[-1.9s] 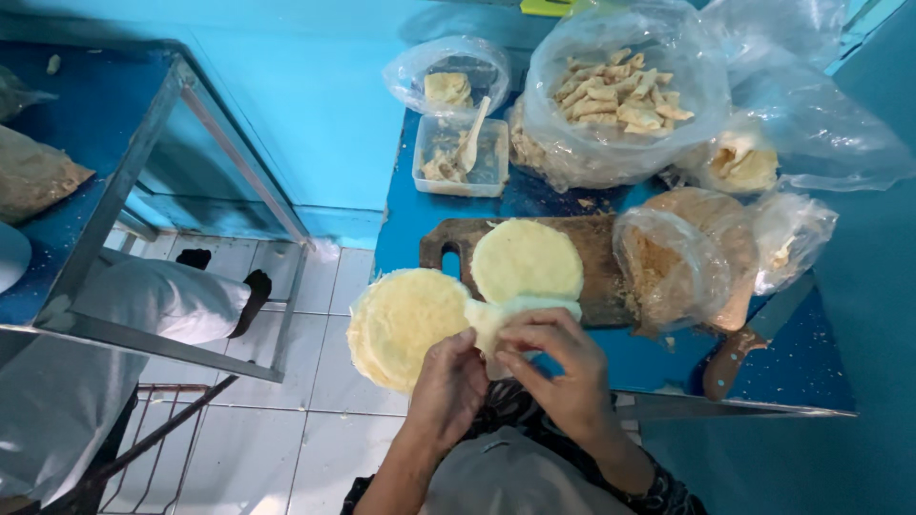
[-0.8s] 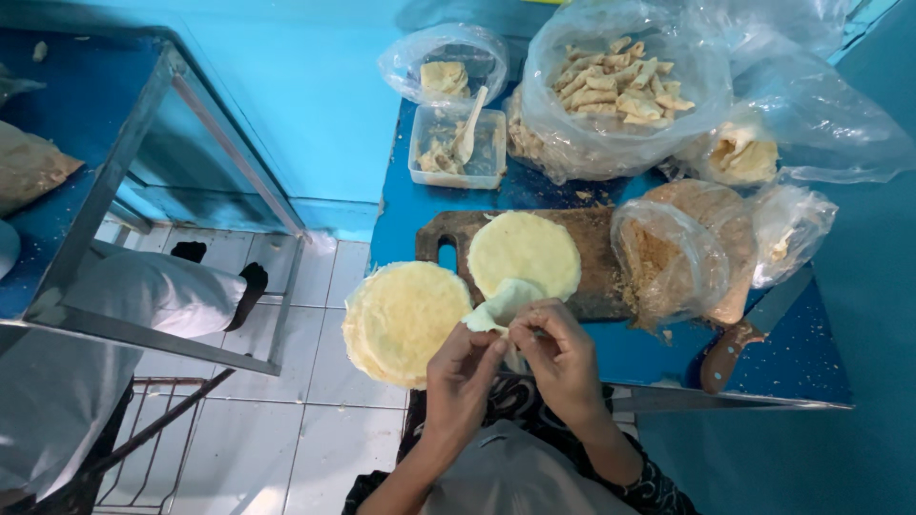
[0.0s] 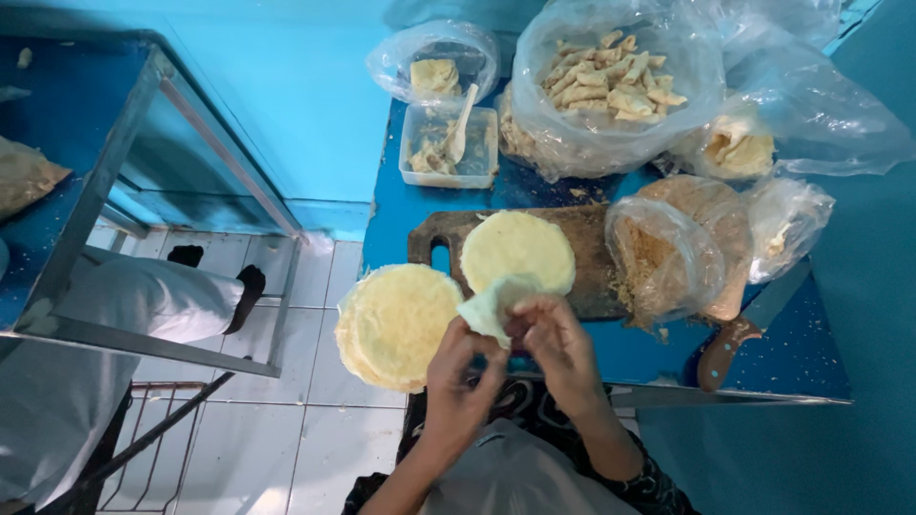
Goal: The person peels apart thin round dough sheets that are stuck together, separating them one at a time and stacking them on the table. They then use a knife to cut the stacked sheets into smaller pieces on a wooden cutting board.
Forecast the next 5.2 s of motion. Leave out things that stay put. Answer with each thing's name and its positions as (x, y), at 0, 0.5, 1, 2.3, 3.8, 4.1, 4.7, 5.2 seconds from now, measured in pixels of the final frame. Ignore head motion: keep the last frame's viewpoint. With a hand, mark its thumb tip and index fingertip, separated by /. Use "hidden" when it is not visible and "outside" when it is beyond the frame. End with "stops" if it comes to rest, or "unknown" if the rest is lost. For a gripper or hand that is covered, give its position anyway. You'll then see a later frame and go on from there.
thin round dough sheet: (495, 306) (522, 346) (469, 326) (501, 316) (499, 318) (496, 324) (490, 328) (490, 332)
left hand: (504, 358)/(501, 351) (493, 343)/(478, 282) (422, 320)/(449, 316) (489, 344)/(486, 332) stops
right hand: (526, 332)/(519, 320) (561, 290)/(540, 292) (498, 287)/(494, 262) (515, 327)/(523, 291) (518, 345)/(549, 302) (520, 346)/(548, 306) (522, 347)/(554, 312) (517, 330)/(520, 317)

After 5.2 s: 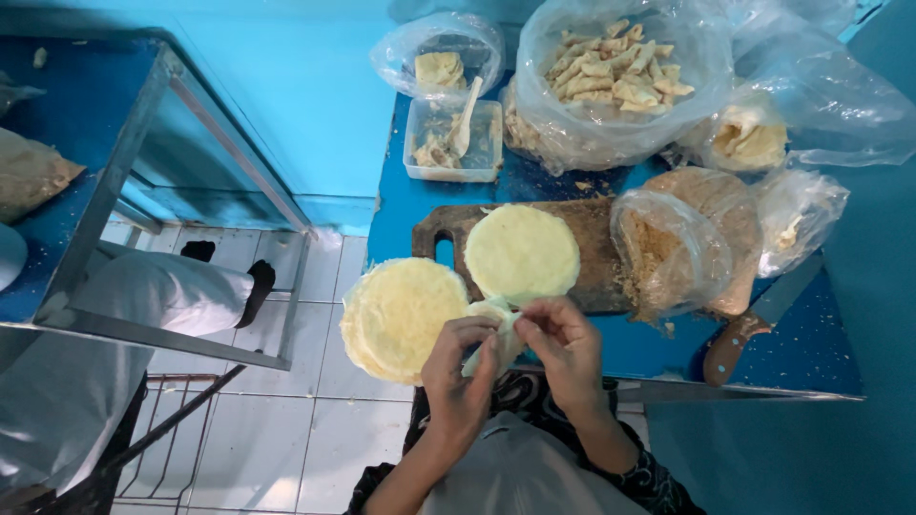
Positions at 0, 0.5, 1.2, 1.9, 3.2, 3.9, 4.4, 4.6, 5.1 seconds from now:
thin round dough sheet: (495, 326) (494, 321) (496, 283) (499, 254) (508, 256) (518, 254) (516, 244) (514, 253) (583, 240)
left hand: (493, 339)/(488, 333) (492, 330)/(462, 317) (485, 275)/(473, 268) (487, 235)/(479, 220) (487, 237)/(487, 232) (495, 237)/(479, 228) (491, 231)/(488, 226) (506, 239)/(488, 215) (382, 226)/(376, 220)
right hand: (523, 325)/(525, 312) (531, 324)/(530, 307) (515, 276)/(532, 249) (514, 234)/(533, 202) (525, 223)/(524, 211) (536, 220)/(535, 214) (535, 228)/(530, 215) (523, 229)/(520, 214) (625, 205)/(606, 201)

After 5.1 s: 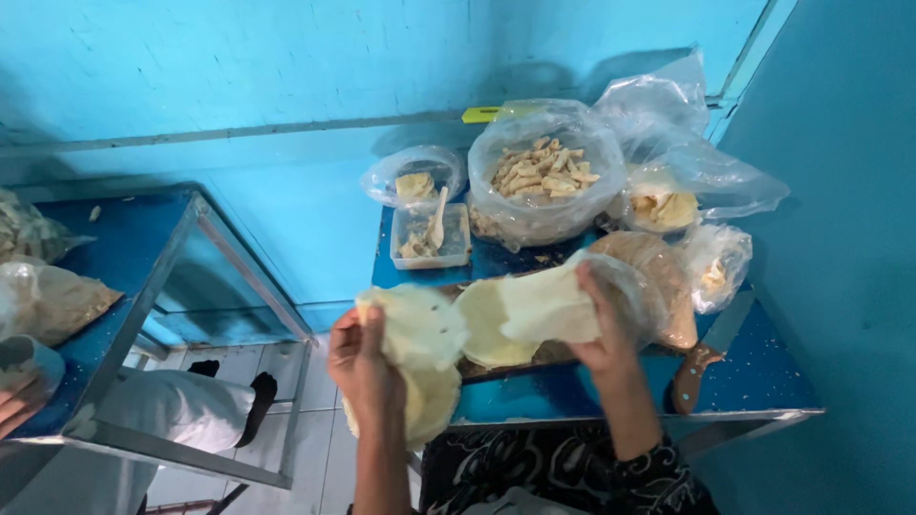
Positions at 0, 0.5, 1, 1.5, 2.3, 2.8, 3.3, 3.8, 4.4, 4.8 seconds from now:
thin round dough sheet: (551, 305) (509, 334) (492, 296) (498, 317) (500, 316) (500, 316) hidden hidden hidden hidden
thin round dough sheet: (415, 326) (397, 369) (397, 369) (397, 369) (405, 369) (403, 365) (458, 330) (501, 326) (501, 324) (497, 314)
left hand: (376, 312)/(371, 308) (444, 347)/(417, 293) (476, 297)/(472, 291) (482, 356)/(481, 354) (395, 342)/(387, 332) (398, 337)/(397, 324) (449, 308)/(449, 278) (482, 312)/(468, 302) (476, 304)/(469, 273) (405, 291)/(393, 272)
right hand: (580, 270)/(565, 269) (521, 322)/(516, 311) (516, 286)/(512, 280) (538, 353)/(518, 341) (475, 373)/(468, 353) (445, 364)/(440, 337) (485, 331)/(477, 308) (518, 302)/(516, 289) (510, 287)/(517, 278) (473, 362)/(464, 343)

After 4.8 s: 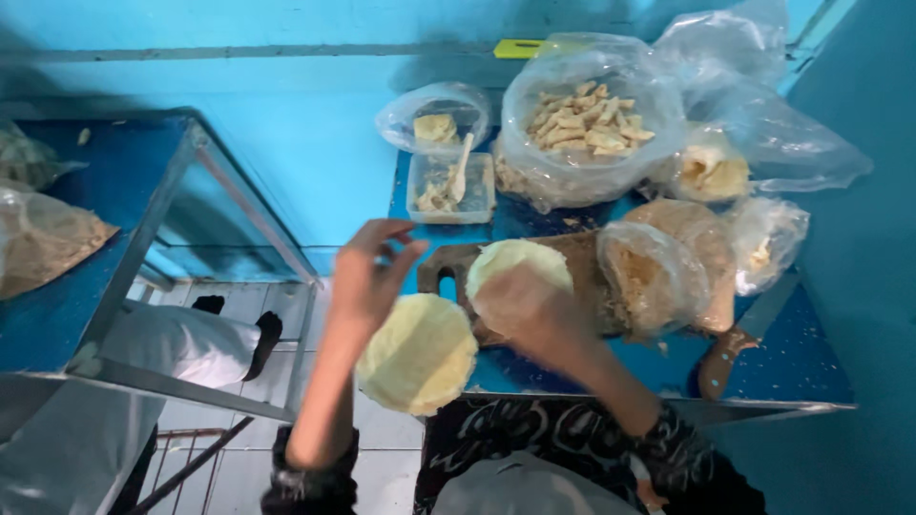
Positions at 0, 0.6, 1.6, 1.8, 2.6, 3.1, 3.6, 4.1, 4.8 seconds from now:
thin round dough sheet: (418, 352) (417, 346) (496, 323) (496, 318) (490, 342) (489, 350) (508, 326) (665, 290) (534, 320)
thin round dough sheet: hidden hidden hidden hidden hidden hidden (450, 341) (402, 344) (397, 340)
left hand: (421, 248)/(409, 226) (380, 369)/(374, 361) (479, 341)/(481, 337) (493, 353)/(491, 342) (482, 351)/(476, 359) (482, 341)/(479, 332) (425, 330)/(439, 331) (368, 329)/(378, 335) (523, 318)/(514, 299)
right hand: (488, 326)/(480, 307) (441, 380)/(441, 368) (505, 332)/(505, 317) (502, 335)/(506, 318) (527, 325)/(514, 318) (502, 343)/(500, 332) (540, 314)/(518, 301) (685, 285)/(675, 264) (532, 299)/(529, 286)

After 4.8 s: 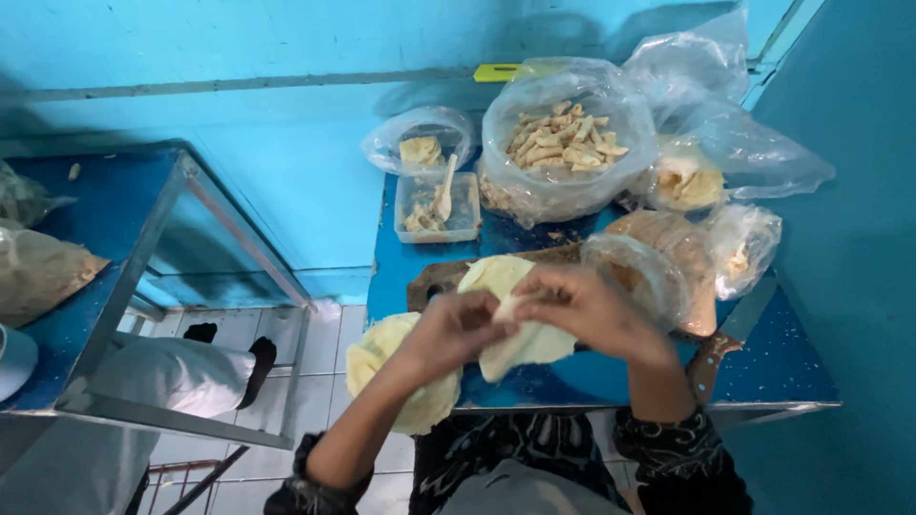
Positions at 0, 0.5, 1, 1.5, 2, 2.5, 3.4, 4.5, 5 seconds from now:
thin round dough sheet: (521, 333) (506, 299) (506, 299) (509, 296) (509, 296) (509, 296) hidden hidden hidden
thin round dough sheet: (389, 360) (389, 360) (389, 360) (403, 364) (402, 362) (450, 347) (508, 301) stops
left hand: (513, 332)/(503, 314) (478, 297)/(492, 281) (487, 344)/(494, 324) (382, 358)/(370, 349) (367, 349)/(359, 347) (437, 395)/(421, 307) (485, 335)/(501, 317) (327, 391)/(326, 379) (344, 403)/(342, 392)
right hand: (521, 312)/(517, 300) (536, 313)/(529, 303) (562, 334)/(535, 322) (556, 335)/(539, 325) (444, 402)/(431, 381) (456, 311)/(453, 307) (553, 317)/(546, 310) (435, 410)/(421, 394) (430, 408)/(424, 394)

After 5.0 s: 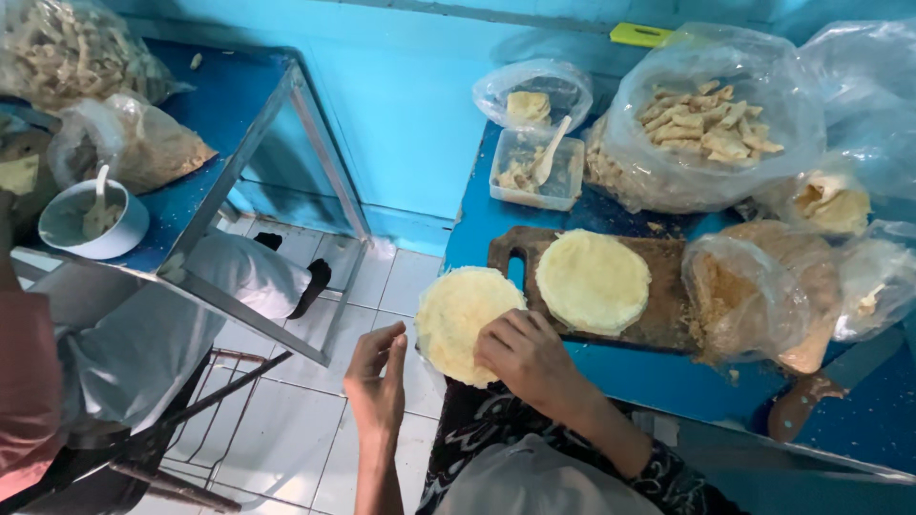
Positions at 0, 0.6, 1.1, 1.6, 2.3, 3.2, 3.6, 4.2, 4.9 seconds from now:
stack of round dough sheets: (469, 323) (468, 304) (471, 304) (477, 320) (457, 315) stops
thin layered dough sheets: hidden hidden hidden (574, 307) (491, 304) (498, 304) (504, 304) (510, 326) (523, 339)
left hand: (400, 339)/(398, 329) (457, 338)/(452, 317) (435, 332)/(436, 329) (461, 326)/(444, 287) (422, 301)/(463, 264) (472, 324)/(466, 281) (508, 339)/(507, 343) (483, 333)/(477, 337) (500, 335)/(499, 337)
right hand: (483, 366)/(481, 351) (486, 322)/(486, 323) (538, 288)/(524, 283) (580, 306)/(573, 292) (488, 371)/(493, 347) (516, 325)/(510, 320) (522, 340)/(518, 330) (562, 319)/(549, 318) (551, 332)/(559, 307)

